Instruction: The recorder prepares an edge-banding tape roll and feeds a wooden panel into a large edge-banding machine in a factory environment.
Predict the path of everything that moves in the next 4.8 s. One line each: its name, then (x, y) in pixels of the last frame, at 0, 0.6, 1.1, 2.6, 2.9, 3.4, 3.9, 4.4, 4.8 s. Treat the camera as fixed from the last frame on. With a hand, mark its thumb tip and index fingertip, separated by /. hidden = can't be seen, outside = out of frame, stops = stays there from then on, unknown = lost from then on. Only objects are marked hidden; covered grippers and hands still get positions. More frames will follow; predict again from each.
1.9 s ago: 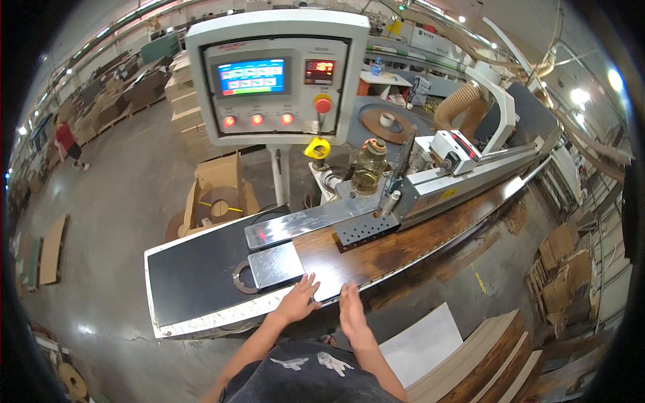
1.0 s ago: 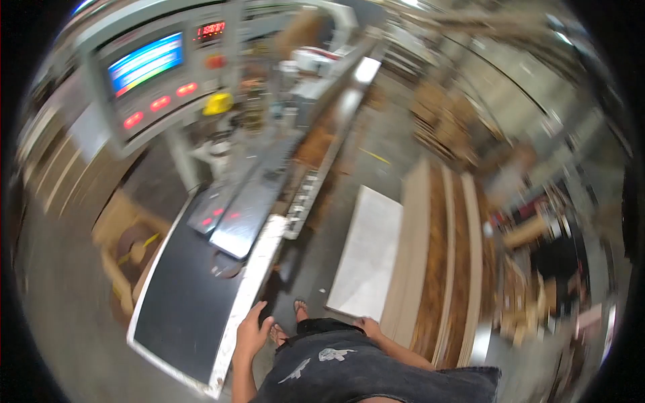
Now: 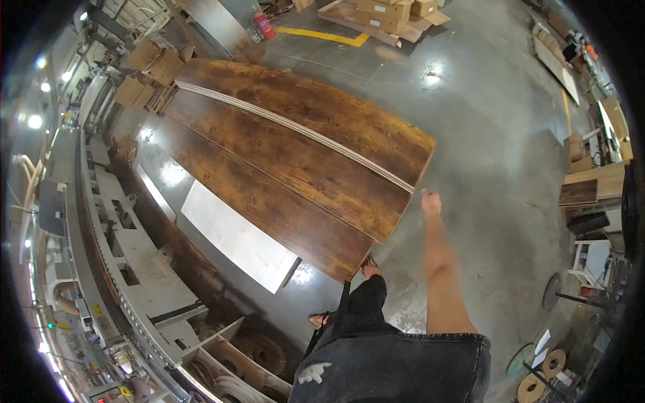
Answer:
long brown wood-grain panel: (317, 106) (319, 113) (278, 148) (285, 358) (258, 381) (247, 391) (229, 382) (221, 377) (227, 379)
left hand: (300, 371)/(299, 369) (306, 391)/(306, 392) (338, 286)/(346, 286) outside outside outside outside outside outside
right hand: (422, 188)/(430, 192) (415, 172)/(430, 158) (362, 253)/(378, 239) (280, 261)/(279, 263) (223, 337)/(227, 339) (215, 368)/(223, 367) outside/(271, 401) (161, 327)/(164, 313) (161, 330)/(161, 311)

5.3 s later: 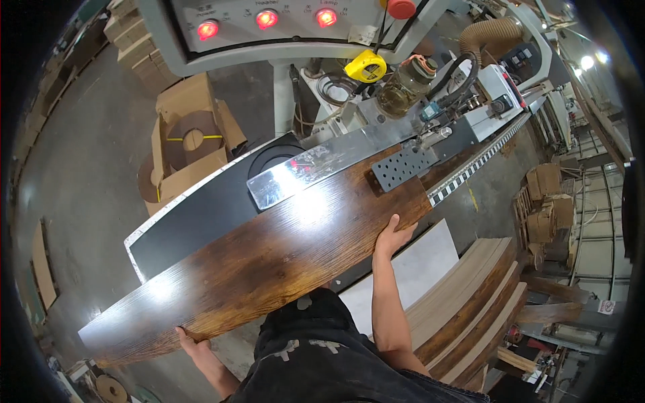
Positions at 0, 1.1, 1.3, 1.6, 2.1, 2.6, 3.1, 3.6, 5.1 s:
long brown wood-grain panel: (274, 258) (339, 225) (302, 226) (277, 229) (256, 251) (284, 233) (320, 194) (341, 199) (430, 168)
left hand: (178, 327)/(186, 319) (232, 305)/(235, 298) (262, 281)/(263, 274) (309, 269)/(314, 268) (217, 310)/(209, 307) (239, 296)/(227, 293) (292, 261)/(272, 254) (183, 277)/(172, 272) (331, 282)/(324, 280)
right hand: (397, 215)/(418, 222) (443, 179)/(456, 188) (454, 170)/(468, 181) (419, 205)/(433, 197) (282, 276)/(287, 260) (329, 240)/(332, 226) (370, 204)/(373, 191) (290, 275)/(294, 257) (355, 228)/(362, 213)

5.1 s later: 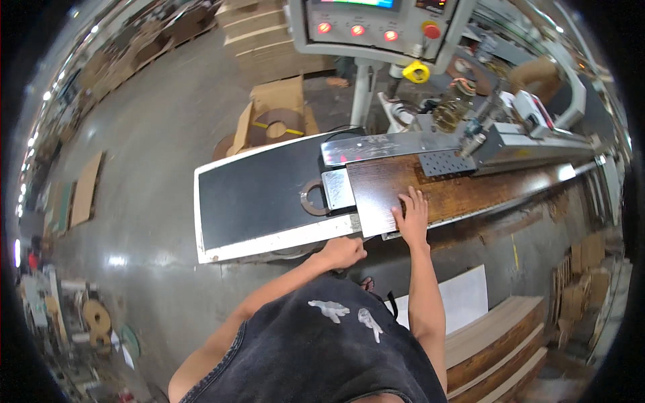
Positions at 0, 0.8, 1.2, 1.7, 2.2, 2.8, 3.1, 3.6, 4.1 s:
long brown wood-grain panel: (474, 192) (527, 183) (527, 183) (527, 183) (527, 183) (527, 183) (527, 183) (527, 183) hidden
long brown wood-grain panel: hidden outside outside outside outside outside outside (293, 366) (276, 305)
left hand: (364, 253)/(358, 253) (284, 296)/(287, 290) (288, 315)/(286, 307) (257, 338)/(251, 328) (231, 326)/(224, 317) (303, 358)/(300, 358) (257, 319)/(259, 317) (181, 260)/(185, 259) (153, 201)/(159, 203)
right hand: (397, 210)/(406, 199) (262, 380)/(262, 378) outside outside outside (296, 380)/(294, 375) outside/(304, 395) outside (356, 385)/(352, 370)

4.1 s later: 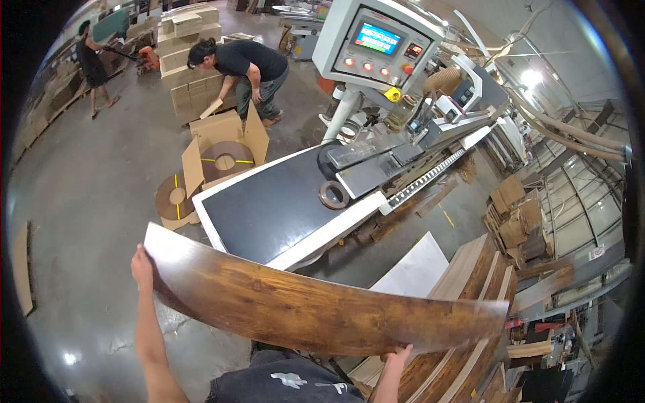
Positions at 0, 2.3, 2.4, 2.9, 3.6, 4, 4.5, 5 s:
long brown wood-grain panel: (312, 315) (327, 234) (320, 231) (311, 230) (377, 184) (369, 197) (322, 217) (305, 224)
left hand: (143, 245)/(145, 249) (237, 285)/(242, 288) (234, 288)/(237, 293) (232, 285)/(235, 294) (241, 283)/(239, 292) (278, 259)/(279, 259) (331, 228)/(325, 246) (410, 193)/(411, 178)
right hand: (413, 344)/(398, 340) (430, 205)/(432, 212) (418, 197)/(425, 207) (407, 188)/(421, 196) (421, 181)/(431, 187) (429, 177)/(437, 185) (425, 169)/(435, 170) (348, 204)/(340, 198)

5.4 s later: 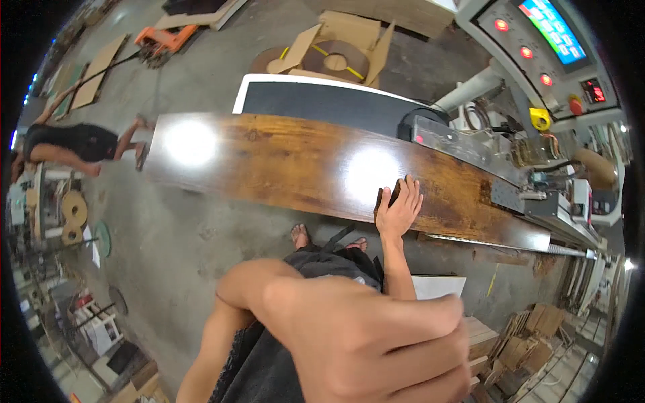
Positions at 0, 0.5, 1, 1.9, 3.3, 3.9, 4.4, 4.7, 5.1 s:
long brown wood-grain panel: (358, 176) (402, 186) (394, 185) (456, 209) (522, 247) (522, 247) (522, 247) (522, 247) hidden
left hand: (463, 395)/(460, 376) (206, 340)/(229, 340) (233, 171)/(225, 164) (308, 117)/(303, 127) (340, 176)/(342, 168) (366, 268)/(370, 263) (298, 266)/(301, 257) (279, 264)/(282, 252) (272, 286)/(273, 272)
right hand: (387, 189)/(403, 180) (429, 201)/(441, 195) (364, 190)/(373, 184) (448, 210)/(448, 207) (370, 269)/(371, 265) (276, 329)/(274, 325) (272, 391)/(263, 385) (271, 397)/(260, 393) (261, 374)/(262, 375)

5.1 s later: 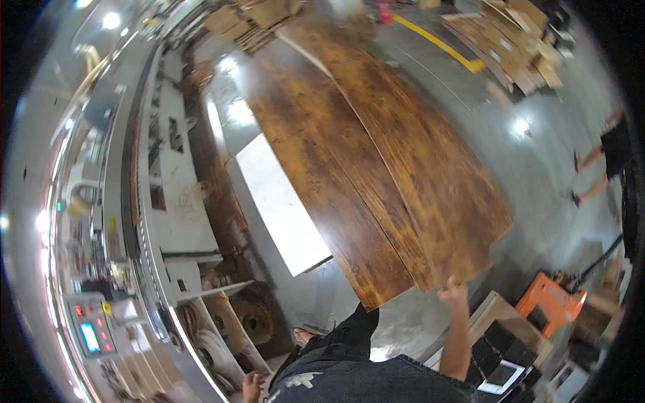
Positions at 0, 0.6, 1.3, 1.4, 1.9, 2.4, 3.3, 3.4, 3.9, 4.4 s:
long brown wood-grain panel: (408, 151) (353, 173) (331, 280) (322, 302) (276, 346) (225, 352) (201, 335) (200, 330) (205, 310) (213, 330)
left hand: (255, 375)/(255, 373) (309, 337)/(312, 334) (271, 398)/(275, 392) outside outside outside (244, 389)/(254, 383) (233, 378)/(248, 367) (233, 377)/(233, 371) (251, 398)/(255, 392)
right hand: (445, 280)/(449, 273) (366, 300)/(373, 297) (396, 277)/(397, 277) (390, 265)/(389, 265) (317, 273)/(315, 269) (205, 315)/(214, 314) (217, 356)/(227, 356) (216, 348)/(222, 346) (169, 227)/(180, 226) (165, 258)/(173, 244)

